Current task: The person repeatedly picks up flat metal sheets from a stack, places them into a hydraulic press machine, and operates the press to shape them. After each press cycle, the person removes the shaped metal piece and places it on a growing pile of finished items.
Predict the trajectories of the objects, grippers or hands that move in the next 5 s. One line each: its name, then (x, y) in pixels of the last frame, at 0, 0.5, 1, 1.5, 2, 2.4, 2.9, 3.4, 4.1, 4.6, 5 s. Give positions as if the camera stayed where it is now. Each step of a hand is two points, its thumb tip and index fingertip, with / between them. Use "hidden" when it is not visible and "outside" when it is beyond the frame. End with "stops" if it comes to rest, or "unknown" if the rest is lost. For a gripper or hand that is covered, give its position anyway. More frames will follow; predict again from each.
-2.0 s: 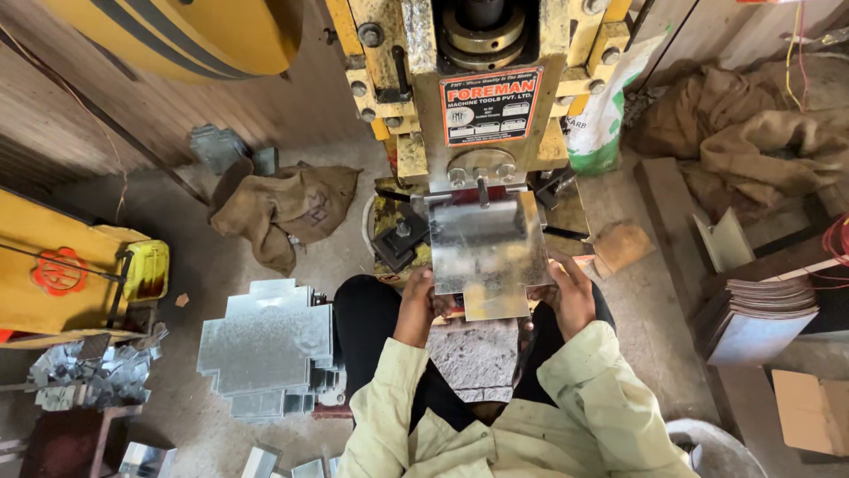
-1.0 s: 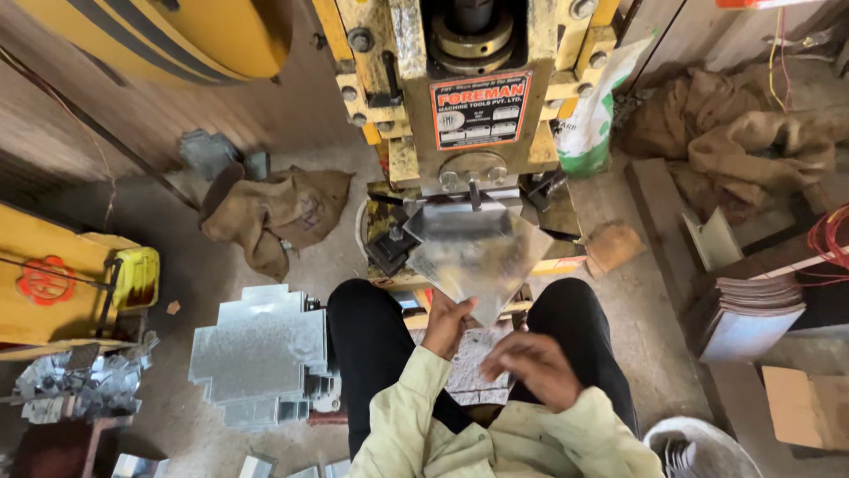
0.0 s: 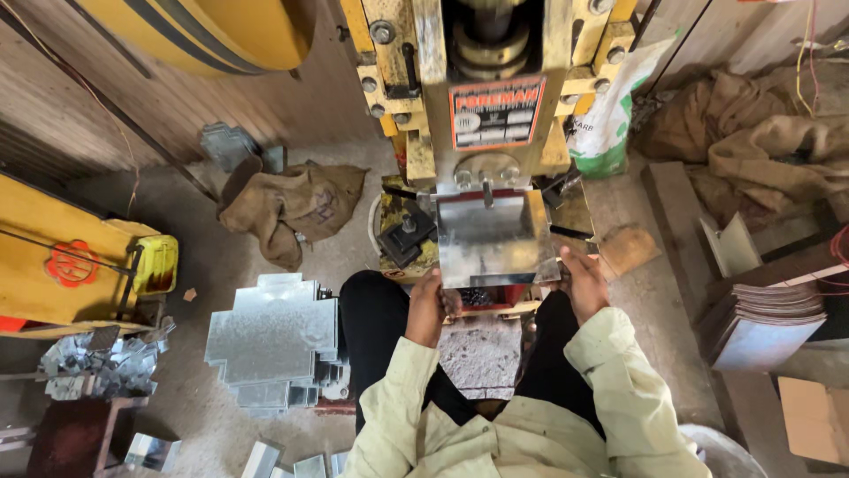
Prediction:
notched galvanized metal sheet: (491, 242) (490, 230) (490, 238) (490, 233) (479, 215) (477, 262) (489, 219) (490, 211) (502, 255) outside hidden
left hand: (434, 272)/(451, 274) (434, 262)/(472, 282) (453, 264)/(449, 246) (464, 305)/(480, 303) (482, 239)/(484, 259) (400, 256)/(445, 253) (449, 247)/(438, 224) (450, 244)/(428, 223) (454, 310)/(454, 295) (493, 323)/(491, 314) (321, 273)/(296, 258)
right hand: (565, 248)/(549, 256) (547, 231)/(534, 225) (507, 273)/(497, 281) (504, 269)/(496, 272) (539, 267)/(508, 278) (525, 257)/(529, 227) (517, 242)/(542, 210) (521, 238)/(544, 214) (546, 254)/(555, 238) (343, 454)/(329, 460) (396, 385)/(383, 391)

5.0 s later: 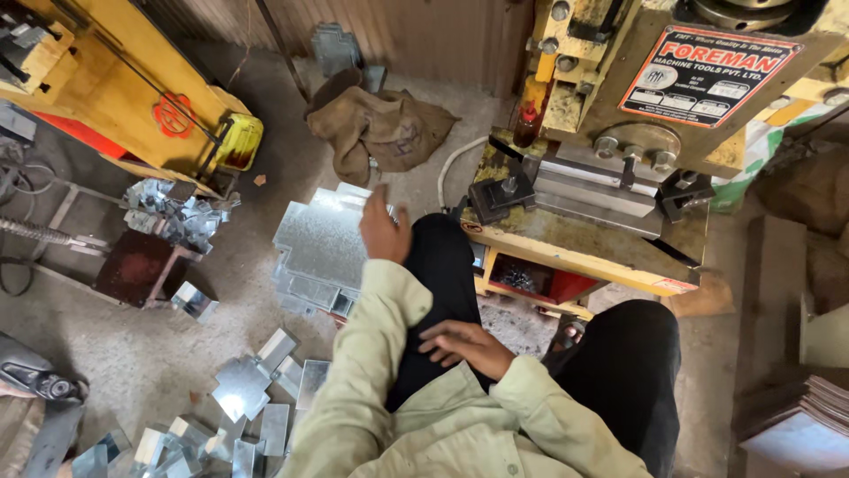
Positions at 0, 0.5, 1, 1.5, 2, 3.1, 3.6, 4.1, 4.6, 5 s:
notched galvanized metal sheet: (332, 242) (309, 268) (442, 262) (593, 260) (594, 241) (612, 256) (590, 247) (592, 230) (597, 222) (606, 229)
left hand: (402, 204)/(383, 181) (288, 291)/(266, 299) (386, 280)/(374, 261) (525, 282)/(528, 265) (512, 254)/(526, 251) (548, 277)/(558, 256) (523, 265)/(526, 251) (518, 241)/(527, 228) (491, 228)/(525, 231) (528, 245)/(556, 254)
right hand: (441, 338)/(426, 338) (509, 305)/(494, 302) (552, 342)/(538, 309) (631, 318)/(633, 289) (653, 286)/(646, 265) (566, 361)/(540, 352) (629, 315)/(641, 289) (646, 286)/(643, 265) (697, 275)/(642, 268) (662, 258)/(653, 242)

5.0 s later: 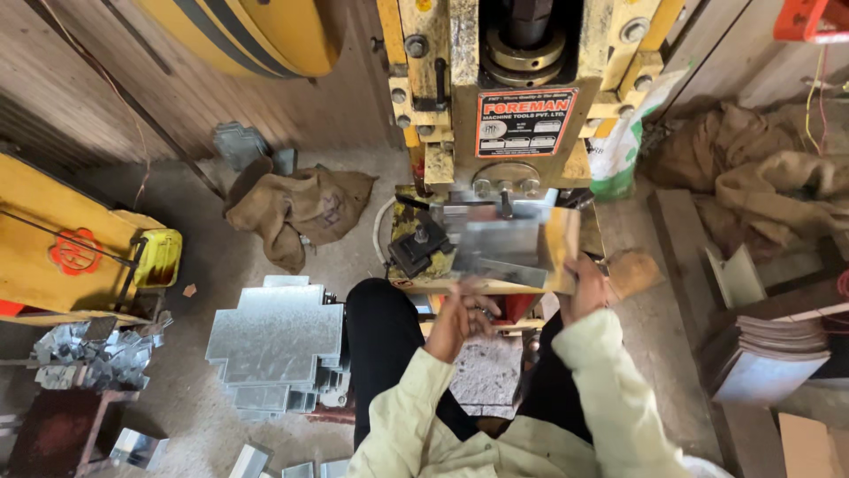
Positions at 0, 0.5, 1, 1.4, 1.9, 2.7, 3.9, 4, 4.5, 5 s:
notched galvanized metal sheet: (515, 250) (502, 250) (501, 246) (503, 225) (525, 299) (506, 230) (500, 279) (457, 286) hidden hidden
left hand: (452, 284)/(483, 283) (462, 282)/(460, 263) (469, 327)/(487, 318) (491, 265)/(498, 272) (470, 285)/(481, 293) (463, 261)/(452, 238) (443, 351)/(452, 333) (443, 363)/(452, 356) (383, 309)/(379, 294) (231, 365)/(194, 371)
right hand: (571, 260)/(561, 248) (512, 291)/(502, 297) (509, 285)/(509, 286) (522, 285)/(514, 291) (596, 281)/(559, 267) (540, 259)/(563, 233) (543, 286)/(556, 274) (499, 292)/(531, 275) (341, 452)/(332, 453) (469, 362)/(459, 362)

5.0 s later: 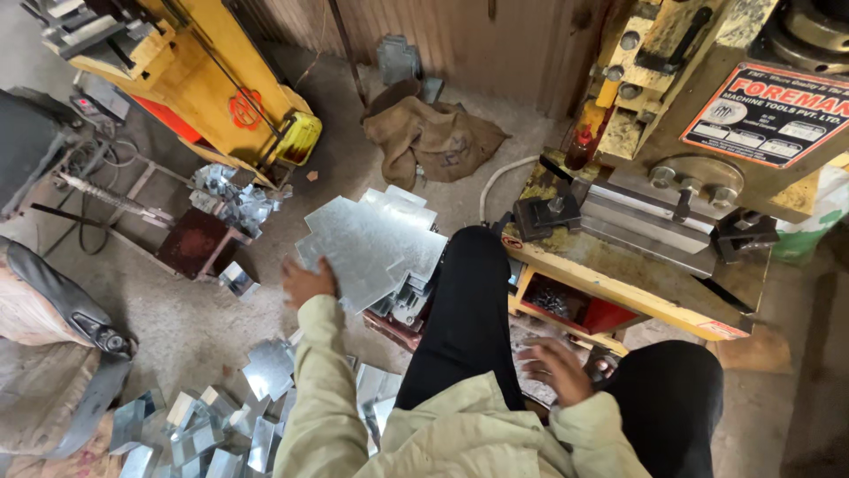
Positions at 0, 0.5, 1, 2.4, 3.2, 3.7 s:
notched galvanized metal sheet: (358, 248) (447, 241) (630, 290) (672, 278) (629, 261) (630, 257)
left hand: (324, 256)/(294, 248) (407, 257)/(401, 248) (556, 288)/(558, 288) (561, 275)/(592, 276) (553, 268)/(566, 264) (534, 243)/(568, 261)
right hand: (539, 347)/(527, 342) (586, 347)/(577, 327) (664, 346)/(670, 318) (652, 329)/(647, 304) (672, 330)/(685, 311) (710, 312)/(685, 301)

